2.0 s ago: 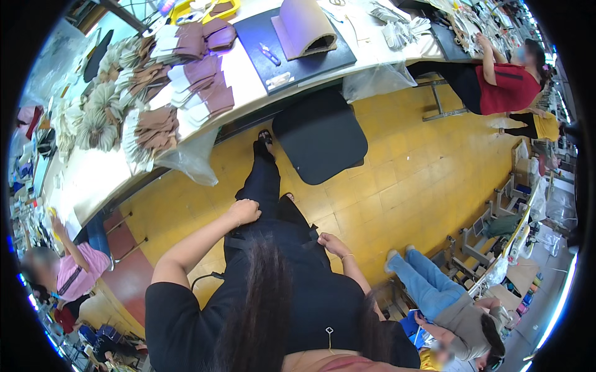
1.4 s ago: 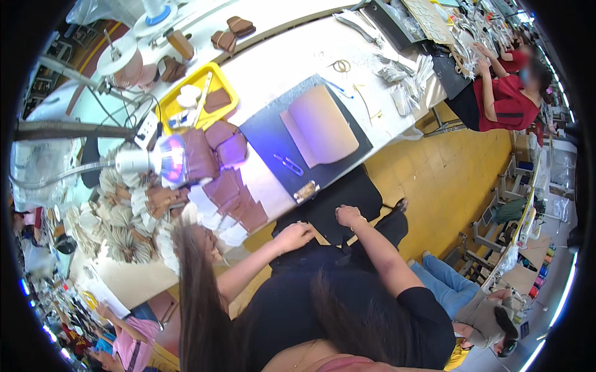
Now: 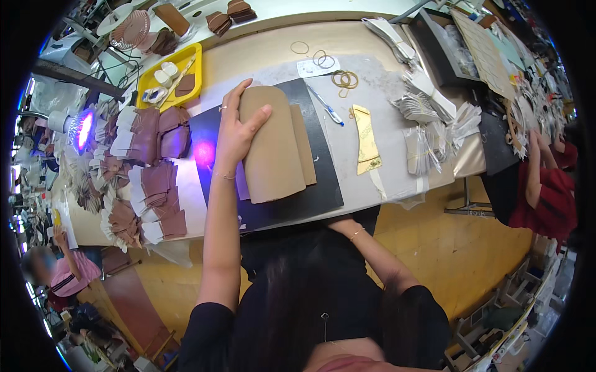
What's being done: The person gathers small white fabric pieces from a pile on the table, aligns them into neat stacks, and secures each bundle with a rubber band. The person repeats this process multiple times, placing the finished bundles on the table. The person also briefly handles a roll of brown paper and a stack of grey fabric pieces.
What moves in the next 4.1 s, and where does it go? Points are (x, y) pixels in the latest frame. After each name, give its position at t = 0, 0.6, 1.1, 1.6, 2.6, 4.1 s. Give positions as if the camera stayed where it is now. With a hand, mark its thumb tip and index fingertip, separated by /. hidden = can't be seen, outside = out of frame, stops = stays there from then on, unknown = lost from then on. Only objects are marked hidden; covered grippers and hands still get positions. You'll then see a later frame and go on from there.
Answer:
stack of long white fabric pieces: (391, 39) (391, 39) (391, 39) (391, 39) (379, 28) (287, 37)
left hand: (267, 117)/(248, 89) (264, 103)/(249, 80) (255, 102)/(243, 81) (254, 104)/(240, 80) (317, 99)/(316, 83) (292, 20)/(306, 30)
right hand: (323, 195)/(323, 186) (357, 182)/(359, 174) (372, 217)/(374, 209) (406, 151)/(427, 137) (380, 37)/(390, 30) (317, 80)/(320, 78)

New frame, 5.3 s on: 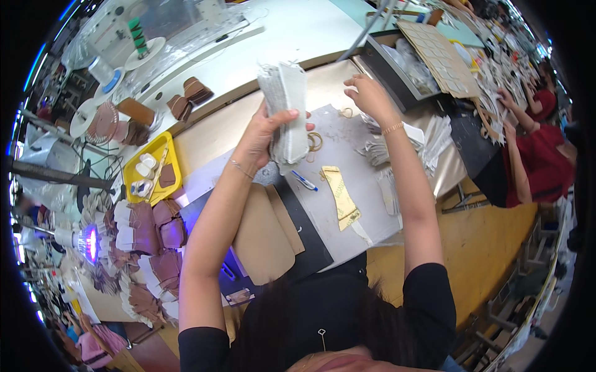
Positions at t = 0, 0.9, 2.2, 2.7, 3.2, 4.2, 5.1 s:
stack of long white fabric pieces: (285, 112) (288, 111) (324, 65) (329, 82) stops
stack of short grey-white fabric pieces: (415, 171) (415, 171) (415, 171) (415, 171) (415, 171) (300, 123) (271, 106)
rubber band: hidden hidden hidden hidden hidden (304, 121) (297, 167)
left hand: (299, 111)/(290, 93) (286, 109)/(297, 98) (247, 83)/(278, 83) (268, 95)/(273, 97) (277, 100)/(276, 97) (302, 110)/(321, 114) (259, 87)/(275, 92)
right hand: (342, 86)/(344, 83) (366, 86)/(365, 91) (348, 48)/(346, 40) (354, 79)/(359, 69) (426, 161)/(434, 152) (325, 135)/(329, 113) (303, 168)/(302, 165)

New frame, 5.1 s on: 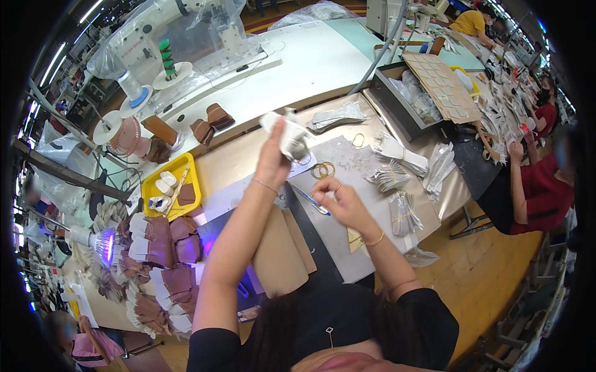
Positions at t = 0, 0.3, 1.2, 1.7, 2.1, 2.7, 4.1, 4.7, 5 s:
stack of short grey-white fabric pieces: (289, 136) (297, 140) (323, 141) (321, 140) (327, 142) (328, 143) (315, 151) (306, 137) (306, 150)
rubber band: (314, 191) (357, 181) hidden hidden (352, 185) stops
left hand: (280, 118)/(294, 123) (294, 121)/(303, 127) (308, 131)/(317, 136) (324, 146)/(309, 135) (325, 148)/(314, 134) (325, 152)/(314, 134) (310, 144)/(309, 136) (283, 134)/(309, 127) (280, 150)/(310, 124)
right hand: (318, 193)/(317, 190) (357, 184)/(356, 176) (320, 163)/(333, 141) (335, 147)/(337, 143) (353, 136)/(346, 137) (349, 139)/(347, 131) (319, 146)/(316, 128) (348, 116)/(340, 109) (338, 139)/(331, 136)

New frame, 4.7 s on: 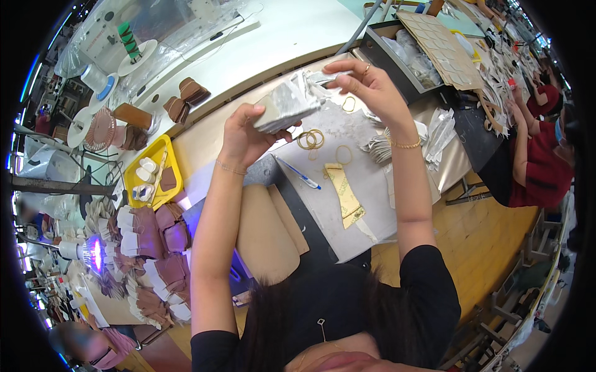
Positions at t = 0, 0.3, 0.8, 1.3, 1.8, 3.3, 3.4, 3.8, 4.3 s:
stack of short grey-white fabric pieces: (290, 103) (295, 117) (294, 125) (296, 105) (284, 63) (336, 98) (337, 96) (339, 94) (342, 92)
left hand: (258, 106)/(291, 94) (254, 127)/(291, 91) (248, 132)/(291, 99) (276, 118)/(277, 79) (244, 88)/(213, 90) (313, 123)/(305, 94) (319, 122)/(317, 94) (326, 105)/(338, 86) (329, 111)/(340, 94)
right hand: (336, 80)/(326, 71) (324, 109)/(316, 105) (335, 111)/(324, 116) (314, 113)/(308, 71) (290, 51)/(288, 49) (339, 93)/(345, 83) (339, 93)/(345, 83) (357, 104)/(359, 105) (339, 135)/(341, 131)

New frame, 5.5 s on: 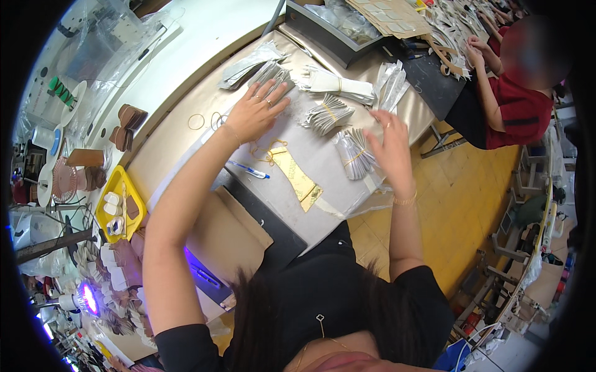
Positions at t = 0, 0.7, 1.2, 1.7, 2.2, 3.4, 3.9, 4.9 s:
second stack of long white fabric pieces: (335, 85) (364, 39) (223, 115) (211, 113) (217, 100) (242, 107) (198, 98) (186, 112)
rubber band: (339, 85) (363, 39) (238, 103) (224, 129) (338, 88) hidden (334, 97) (334, 97)
left hand: (272, 122)/(286, 101) (282, 113)/(277, 92) (228, 81)/(252, 92) (185, 81)/(219, 84) (189, 88)/(215, 76) (235, 94)/(256, 78) (202, 81)/(208, 77) (184, 102)/(177, 85)
right hand: (365, 136)/(375, 112) (372, 56)/(349, 40) (253, 112)/(250, 97) (250, 140)/(252, 139) (336, 94)/(336, 90) (257, 89)/(270, 85) (351, 70)/(357, 64) (347, 120)/(336, 98)

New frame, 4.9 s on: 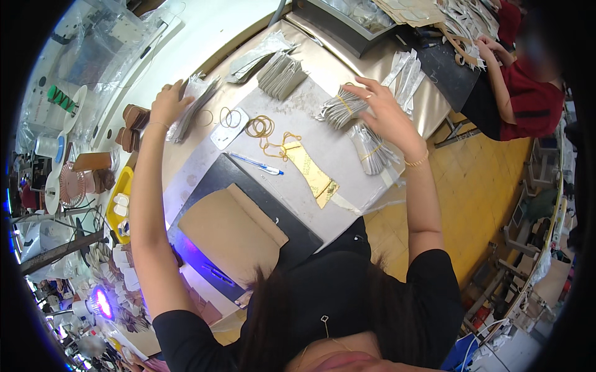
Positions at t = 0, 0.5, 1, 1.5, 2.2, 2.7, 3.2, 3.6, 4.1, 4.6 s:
second stack of short grey-white fabric pieces: (342, 108) (290, 91) (277, 118) (305, 175) (291, 114) (300, 124) (301, 128) (302, 117) (284, 124) (279, 119)
rubber band: (345, 106) (297, 102) (278, 111) (384, 89) hidden hidden hidden hidden hidden hidden
left hand: (190, 98)/(182, 81) (306, 117)/(277, 80) (279, 114)/(294, 113) (308, 188)/(309, 147) (305, 141)/(280, 100) (308, 150)/(284, 109) (262, 104)/(273, 96) (267, 104)/(282, 103) (285, 122)/(284, 106) (284, 120)/(291, 113)
right hand: (362, 112)/(350, 90) (304, 109)/(305, 76) (300, 114)/(297, 108) (388, 87)/(378, 87) (321, 118)/(324, 86) (308, 158)/(302, 105) (326, 165)/(339, 118) (327, 127)/(354, 124) (288, 175)/(292, 153) (352, 79)/(349, 73)

